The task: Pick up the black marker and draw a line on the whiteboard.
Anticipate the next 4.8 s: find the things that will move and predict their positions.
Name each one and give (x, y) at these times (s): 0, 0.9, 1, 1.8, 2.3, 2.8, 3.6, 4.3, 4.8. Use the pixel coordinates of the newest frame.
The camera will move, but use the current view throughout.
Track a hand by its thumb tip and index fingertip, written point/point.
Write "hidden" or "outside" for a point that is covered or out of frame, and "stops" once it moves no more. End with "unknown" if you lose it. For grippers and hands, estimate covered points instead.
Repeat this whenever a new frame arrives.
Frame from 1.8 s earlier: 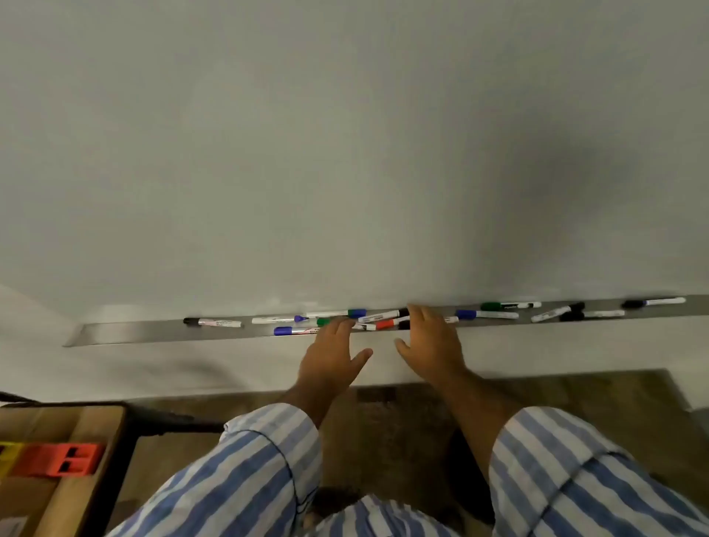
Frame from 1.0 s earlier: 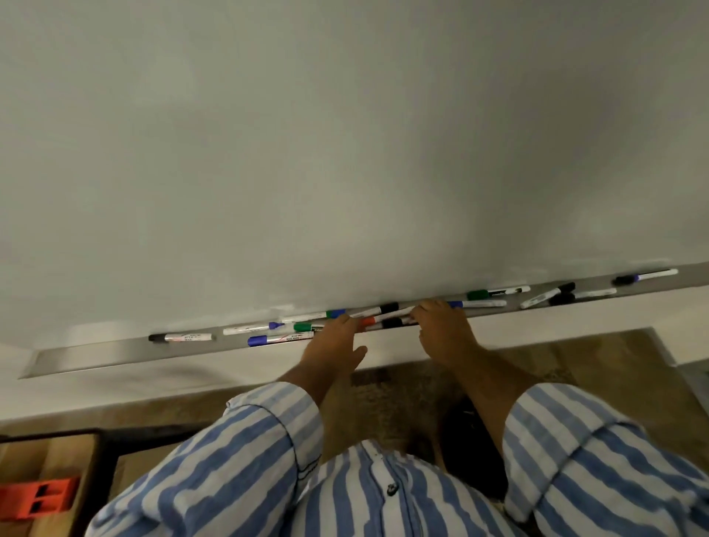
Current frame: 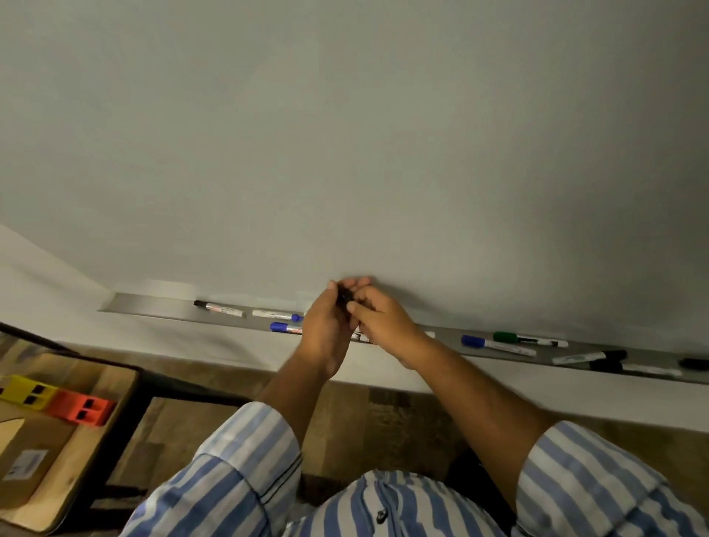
black whiteboard marker: (354, 309) (166, 227) (114, 157) hidden hidden hidden outside outside (204, 133)
black marker cap: (343, 296) (146, 173) (87, 100) outside outside outside outside outside (192, 78)
left hand: (331, 286)/(361, 285) (140, 161)/(163, 160) (86, 95)/(98, 87) unknown
right hand: (353, 303)/(348, 307) (220, 202)/(209, 188) (197, 151)/(181, 140) unknown

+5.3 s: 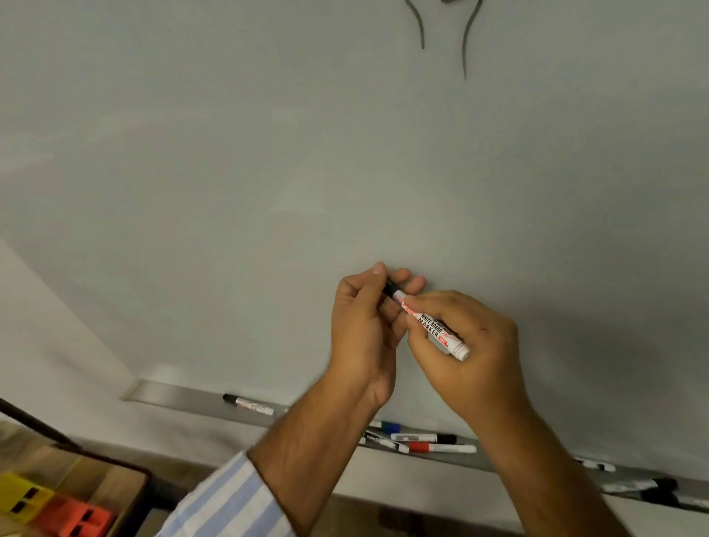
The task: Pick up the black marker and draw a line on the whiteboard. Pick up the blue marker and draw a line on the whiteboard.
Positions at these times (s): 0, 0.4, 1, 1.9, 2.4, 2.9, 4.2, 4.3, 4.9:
black whiteboard marker: (425, 321) (401, 343) (252, 380) (168, 403) stops
blue marker with red-printed label: (325, 433) (325, 433) (325, 433) (325, 433) (325, 433) (318, 430) (366, 428) (392, 437) (471, 388)
black marker cap: (389, 287) (366, 324) (230, 373) (146, 399) stops
blue marker cap: hidden hidden (306, 429) (306, 429) (306, 429) (306, 429) (356, 392) (380, 396) (403, 326)
left hand: (382, 268)/(386, 273) (363, 316)/(357, 314) (213, 376)/(220, 371) (170, 437)/(183, 436) (191, 414)/(200, 412) (262, 417)/(269, 415) (357, 389)/(376, 396) (374, 385)/(389, 397) (407, 333)/(414, 318)
right hand: (414, 318)/(412, 298) (393, 349)/(391, 329) (267, 391)/(264, 386) (182, 402)/(182, 401) (221, 414)/(222, 405) (305, 428)/(312, 420) (362, 405)/(350, 412) (379, 413)/(370, 426) (473, 377)/(471, 358)

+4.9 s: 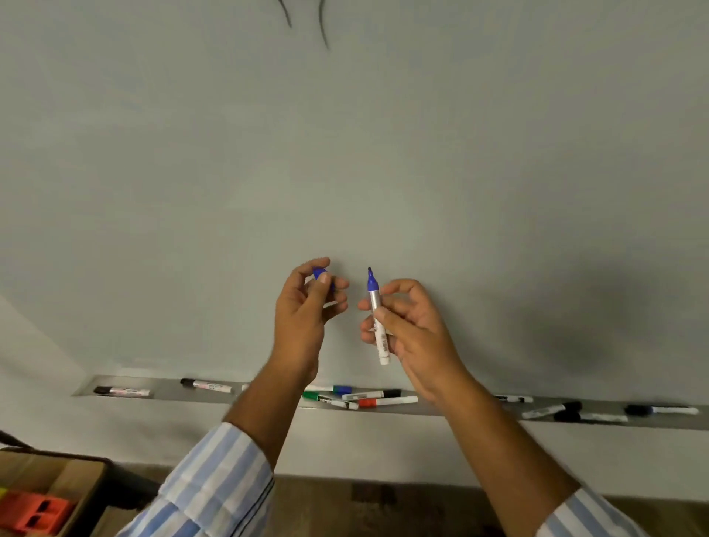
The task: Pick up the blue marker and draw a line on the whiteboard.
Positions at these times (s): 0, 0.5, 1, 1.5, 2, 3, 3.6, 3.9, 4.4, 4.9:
blue marker with red-printed label: (378, 318) (396, 128) (409, 62) (382, 90) (418, 119) (396, 177) (401, 245) (417, 274) (454, 336) (508, 434)
blue marker cap: (319, 272) (182, 51) hidden hidden hidden hidden (303, 196) (342, 236) (432, 310) (507, 403)
left hand: (323, 278)/(330, 266) (187, 39)/(205, 26) outside outside outside (200, 17)/outside (302, 197)/(317, 190) (328, 231)/(355, 235) (421, 294)/(440, 313) (498, 390)/(506, 402)
right hand: (380, 310)/(376, 293) (378, 115)/(366, 106) (389, 30)/(389, 14) (351, 61)/(343, 43) (401, 66)/(388, 64) (357, 135)/(353, 121) (368, 233)/(364, 217) (397, 264)/(395, 251) (467, 328)/(465, 318) (551, 438)/(545, 429)

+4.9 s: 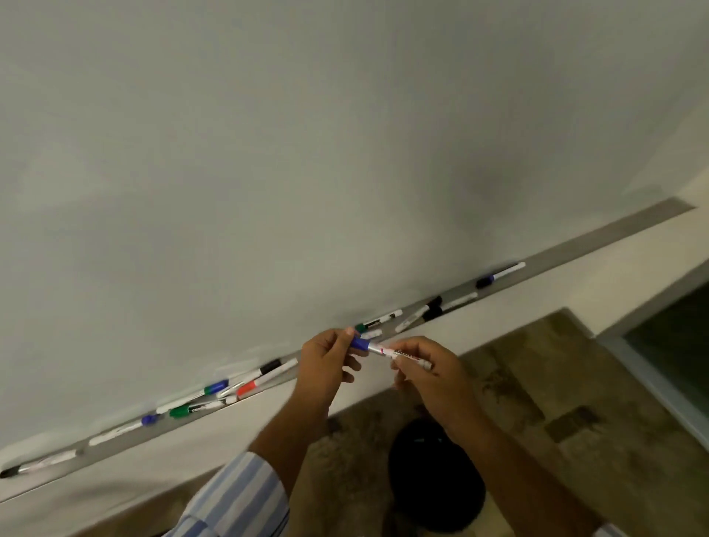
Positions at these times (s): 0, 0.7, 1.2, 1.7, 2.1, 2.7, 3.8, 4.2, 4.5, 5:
blue marker with red-printed label: (391, 353) (465, 463) (424, 462) (424, 462) (424, 462) (424, 462) hidden hidden hidden hidden
blue marker with white barrel: (368, 335) (368, 335) (368, 335) (368, 335) (355, 341) (361, 337) (166, 292) outside outside outside
blue marker cap: (360, 344) (462, 448) hidden hidden hidden hidden hidden hidden hidden hidden
left hand: (350, 334)/(361, 342) (428, 451)/(434, 452) (396, 449)/(403, 449) (351, 388)/(353, 378) (337, 363)/(327, 346) (338, 362)/(327, 344) (74, 327)/(83, 338) outside unknown
right hand: (402, 361)/(395, 355) (469, 461)/(469, 466) (449, 428)/(450, 446) (386, 373)/(388, 374) (372, 342)/(379, 330) (370, 345)/(383, 322) (82, 297)/(75, 317) outside unknown

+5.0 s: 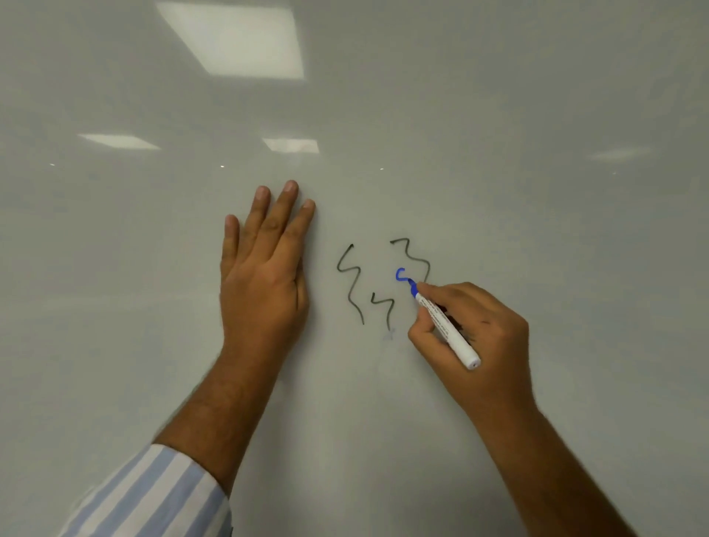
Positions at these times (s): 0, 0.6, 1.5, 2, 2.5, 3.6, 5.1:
blue marker with white barrel: (444, 324) (494, 309) (499, 366) (470, 415) (431, 435) outside outside
left hand: (284, 253)/(299, 201) (284, 258)/(292, 208) (295, 283)/(283, 231) (295, 323)/(284, 266) (261, 344)/(290, 301) outside outside
right hand: (431, 314)/(423, 298) (487, 296)/(477, 280) (487, 340)/(479, 330) (458, 395)/(449, 388) (409, 425)/(411, 419) outside outside

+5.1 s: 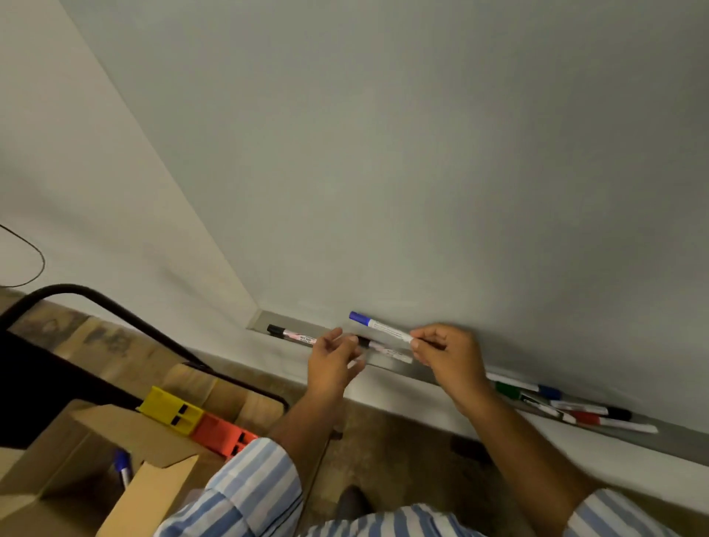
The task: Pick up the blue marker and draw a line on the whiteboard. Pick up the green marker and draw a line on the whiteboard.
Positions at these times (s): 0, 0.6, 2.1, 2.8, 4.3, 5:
blue marker with white barrel: (383, 328) (305, 332) (312, 326) (312, 326) hidden hidden
green whiteboard marker: (534, 403) (534, 403) (525, 398) (534, 404) outside hidden
blue marker cap: (359, 318) (282, 325) (294, 322) (294, 322) hidden hidden
left hand: (354, 339)/(344, 330) (310, 405)/(310, 396) (498, 398)/(494, 387) (536, 422)/(532, 392) outside unknown
right hand: (414, 346)/(410, 337) (330, 345)/(325, 336) (545, 420)/(540, 397) (559, 414)/(560, 409) unknown

